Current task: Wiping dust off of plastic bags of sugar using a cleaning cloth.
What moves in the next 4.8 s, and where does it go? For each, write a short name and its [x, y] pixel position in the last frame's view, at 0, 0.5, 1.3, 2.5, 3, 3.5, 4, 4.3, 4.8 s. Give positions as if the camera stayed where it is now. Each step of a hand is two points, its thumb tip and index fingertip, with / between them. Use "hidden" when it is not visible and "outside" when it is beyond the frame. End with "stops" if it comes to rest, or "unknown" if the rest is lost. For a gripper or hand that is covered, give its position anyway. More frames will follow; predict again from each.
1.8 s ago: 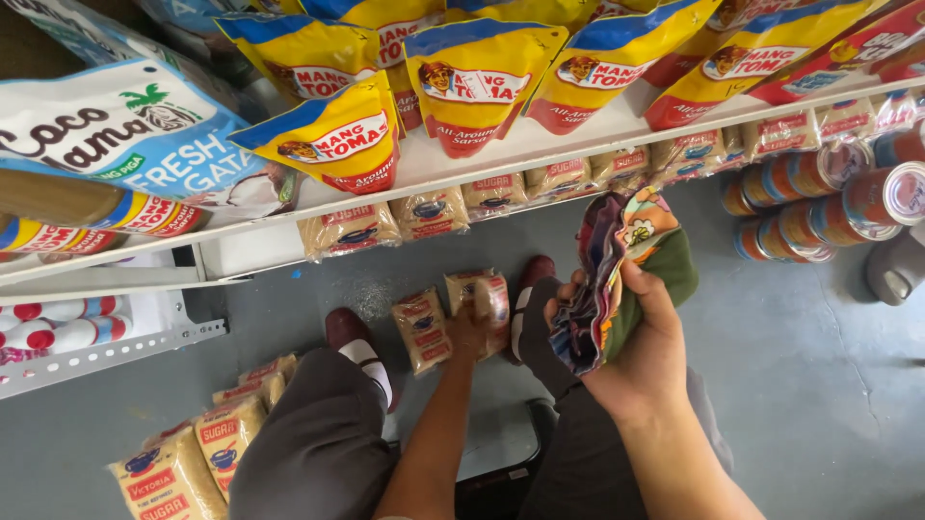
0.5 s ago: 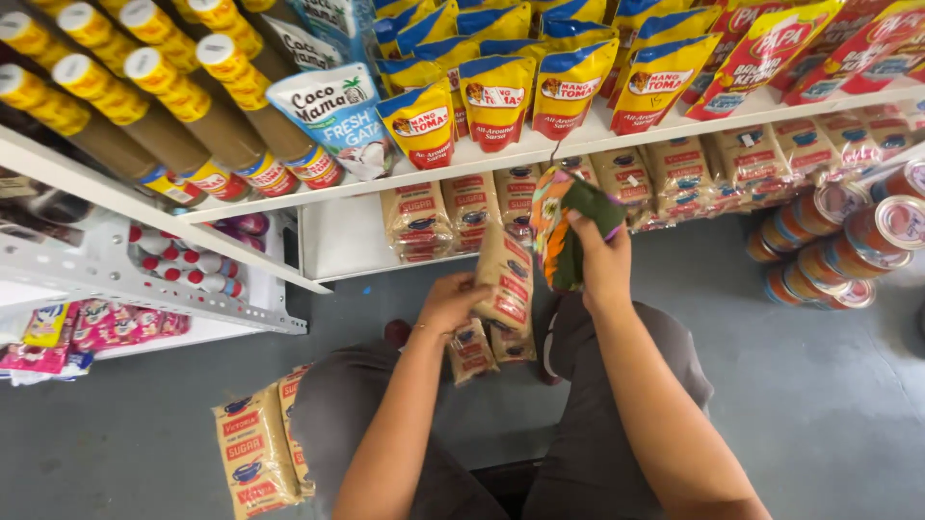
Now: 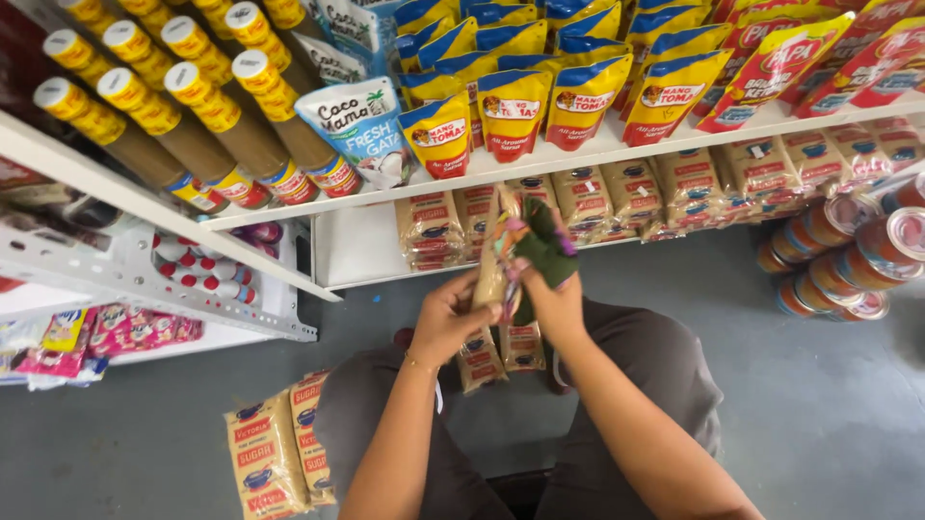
green floral cleaning cloth: [535, 253] [567, 244] [437, 314] [557, 254] [490, 275] [477, 284] [536, 271] [537, 273] [491, 326]
plastic bag of brown sugar: [494, 263] [501, 272] [432, 263] [459, 260] [450, 289] [427, 288] [456, 295] [452, 292] [440, 310]
left hand: [492, 313]/[490, 271] [476, 307]/[451, 239] [422, 295]/[453, 260] [371, 285]/[405, 251] [428, 285]/[465, 263] [380, 288]/[424, 255] [386, 278]/[451, 250] [375, 278]/[432, 246] [367, 263]/[429, 247]
right hand: [520, 266]/[545, 216] [576, 234]/[539, 225] [442, 340]/[441, 272] [550, 257]/[542, 233] [473, 296]/[504, 233] [464, 305]/[493, 234] [527, 263]/[525, 249] [534, 252]/[525, 250] [481, 325]/[467, 305]

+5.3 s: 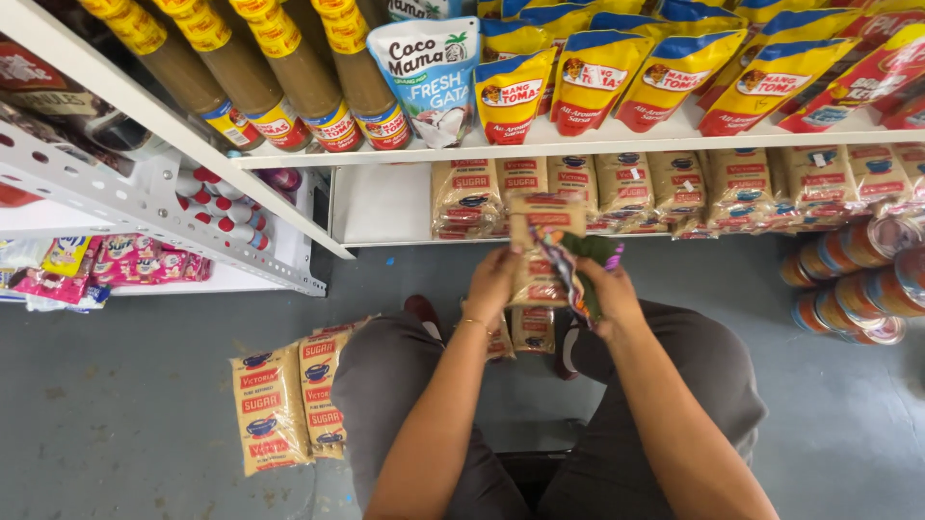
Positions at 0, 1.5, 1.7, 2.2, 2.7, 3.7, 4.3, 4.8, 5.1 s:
green floral cleaning cloth: [581, 270] [545, 194] [554, 191] [549, 209] [570, 251] [613, 302] [610, 292] [610, 277] [633, 236]
plastic bag of brown sugar: [543, 251] [520, 193] [521, 192] [541, 189] stops
plastic bag of brown sugar: [497, 339] [497, 339] [497, 339] [497, 339] [497, 339] [494, 303] [507, 303] [550, 300] [611, 278]
left hand: [514, 249]/[522, 255] [553, 258]/[552, 274] [557, 269]/[553, 272] [543, 280]/[543, 279] [529, 300]/[523, 299] [510, 338]/[468, 328] [513, 335]/[492, 328] [556, 322]/[554, 315] [591, 297]/[588, 283]
right hand: [575, 261]/[569, 254] [538, 169]/[555, 150] [546, 174]/[573, 157] [541, 204]/[548, 186] [559, 247]/[569, 207] [613, 314]/[596, 269] [610, 305]/[592, 258] [606, 279]/[613, 232] [627, 229]/[663, 190]

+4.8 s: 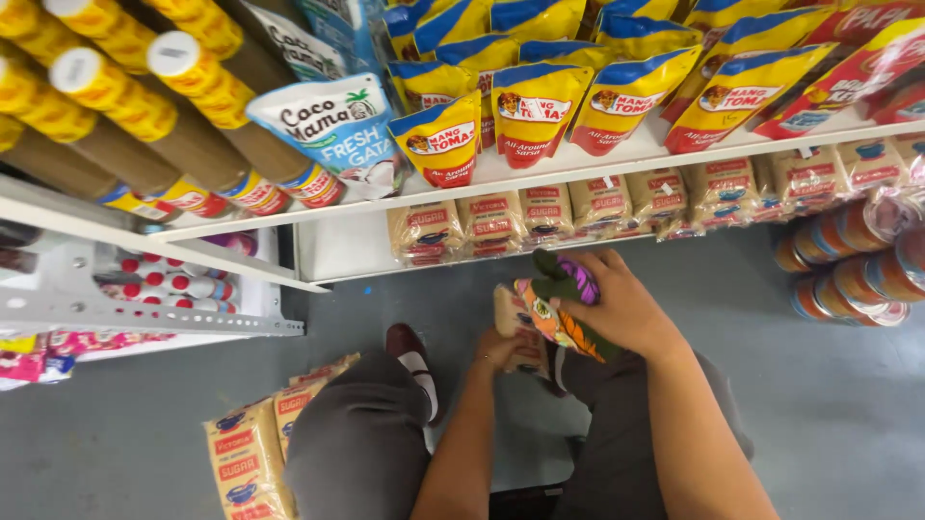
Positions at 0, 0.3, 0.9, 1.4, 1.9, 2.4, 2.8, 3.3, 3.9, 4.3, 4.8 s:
green floral cleaning cloth: [564, 303] [584, 259] [615, 232] [588, 273] [422, 386] [459, 359] [454, 366] [431, 354] [456, 348] [482, 337] [498, 333]
plastic bag of brown sugar: [515, 324] [547, 301] [462, 272] [428, 267] [432, 267] [431, 265] [430, 265] [457, 258] [492, 259] [490, 334] [490, 350]
left hand: [532, 336]/[531, 327] [556, 316]/[554, 300] [388, 273]/[463, 243] [362, 274]/[417, 235] [366, 279]/[417, 239] [371, 285]/[415, 247] [372, 288]/[418, 248] [402, 284]/[450, 257] [430, 293]/[476, 264] [436, 316]/[487, 287] [454, 321]/[516, 287]
right hand: [559, 307]/[564, 255] [576, 253]/[610, 208] [657, 210]/[622, 189] [597, 276]/[603, 240] [424, 426]/[419, 366] [459, 387]/[464, 344] [459, 390]/[468, 343] [429, 380]/[437, 332] [452, 386]/[461, 322] [470, 365]/[487, 311] [490, 368]/[513, 296]

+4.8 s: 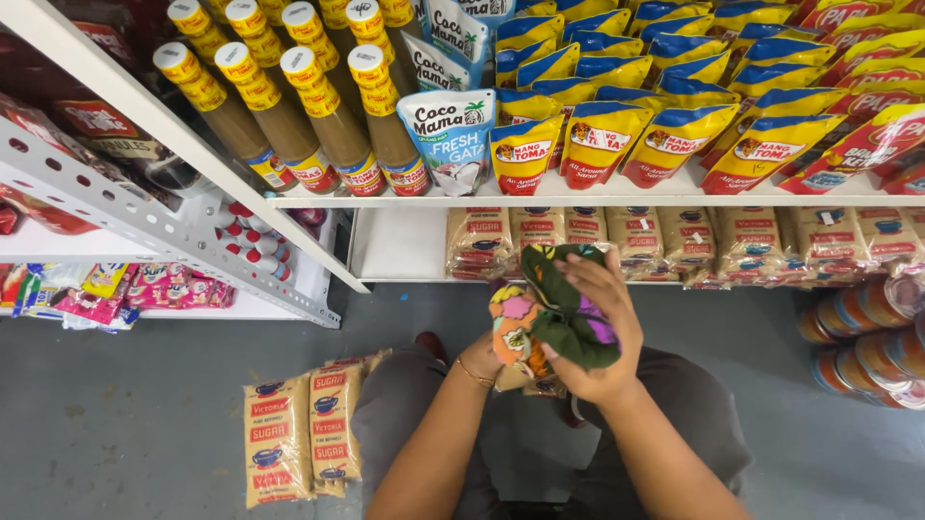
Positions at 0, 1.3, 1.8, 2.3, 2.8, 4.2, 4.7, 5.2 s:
green floral cleaning cloth: [555, 309] [483, 334] [539, 310] [487, 351] [531, 282] [584, 278] [536, 292] [597, 298]
plastic bag of brown sugar: [532, 339] [476, 262] [467, 275] [500, 271] [518, 317] [522, 303] [500, 277] [538, 262]
left hand: [503, 311]/[556, 295] [410, 287]/[459, 248] [408, 283]/[451, 250] [448, 266]/[495, 246] [493, 276]/[533, 259] [480, 286]/[521, 279] [476, 273]/[495, 240] [455, 264]/[447, 223]
right hand: [544, 337]/[571, 281] [475, 365]/[521, 298] [549, 322]/[566, 289] [483, 379]/[482, 335] [522, 306]/[533, 260] [573, 292]/[608, 262] [479, 351]/[556, 276] [577, 306]/[571, 275]

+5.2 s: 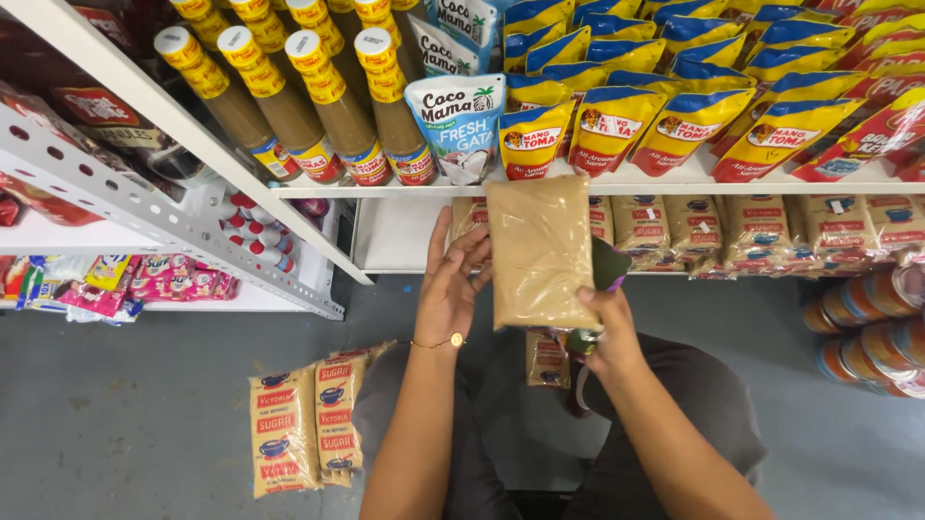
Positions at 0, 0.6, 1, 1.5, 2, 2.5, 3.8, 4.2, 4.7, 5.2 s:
green floral cleaning cloth: [601, 289] [578, 281] [534, 295] [511, 325] [488, 348] [512, 327] [599, 269] [609, 265] [538, 292] [478, 356]
plastic bag of brown sugar: [541, 253] [491, 281] [479, 278] [477, 274] [499, 273] [513, 278] [537, 317] [545, 321] [523, 314] [476, 277]
left hand: [457, 255]/[449, 214] [424, 259]/[478, 227] [424, 261]/[484, 232] [420, 259]/[480, 223] [442, 261]/[497, 238] [461, 267]/[512, 248] [508, 288]/[556, 266] [532, 292]/[564, 258] [494, 266]/[538, 249] [414, 257]/[477, 240]
right hand: [581, 297]/[575, 266] [553, 298]/[553, 267] [516, 326]/[532, 275] [499, 354]/[502, 313] [476, 376]/[475, 338] [495, 349]/[506, 311] [579, 289]/[607, 250] [589, 273]/[611, 243] [516, 326]/[533, 280] [481, 394]/[465, 348]

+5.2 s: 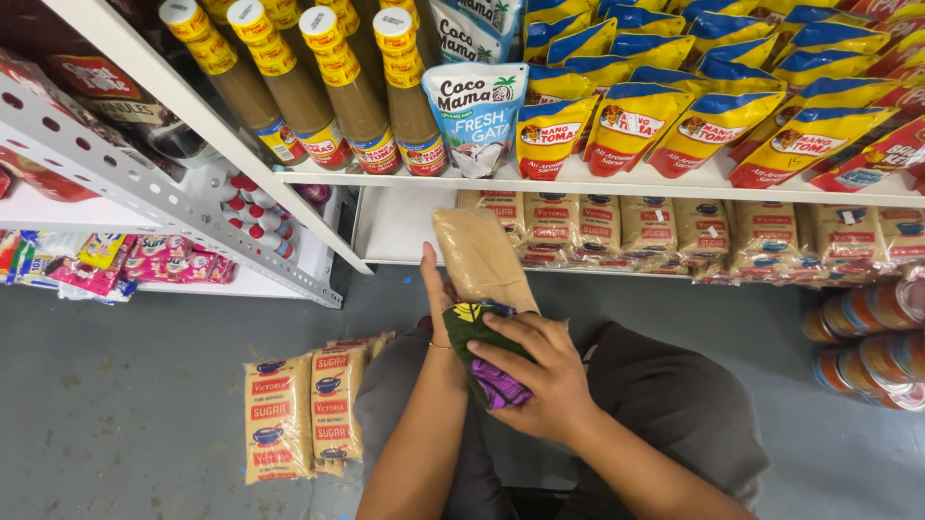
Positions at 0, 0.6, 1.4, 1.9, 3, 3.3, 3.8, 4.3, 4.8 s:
green floral cleaning cloth: [487, 352] [570, 267] [506, 313] [513, 306] [523, 329] [498, 338] [483, 364] [565, 304] [608, 291]
plastic bag of brown sugar: [484, 272] [531, 308] [473, 274] [468, 273] [440, 273] [483, 277] [483, 267] [475, 280] [525, 260]
left hand: [423, 248]/[487, 233] [500, 271]/[542, 262] [417, 259]/[473, 210] [412, 253]/[464, 204] [370, 269]/[442, 198] [419, 272]/[495, 212] [414, 273]/[497, 213] [414, 273]/[486, 209] [467, 239]/[476, 216]
right hand: [487, 391]/[475, 344] [552, 289]/[575, 246] [499, 343]/[499, 297] [508, 331]/[510, 286] [516, 351]/[521, 311] [495, 357]/[496, 320] [475, 372]/[473, 346] [558, 302]/[570, 274] [623, 278]/[586, 267]

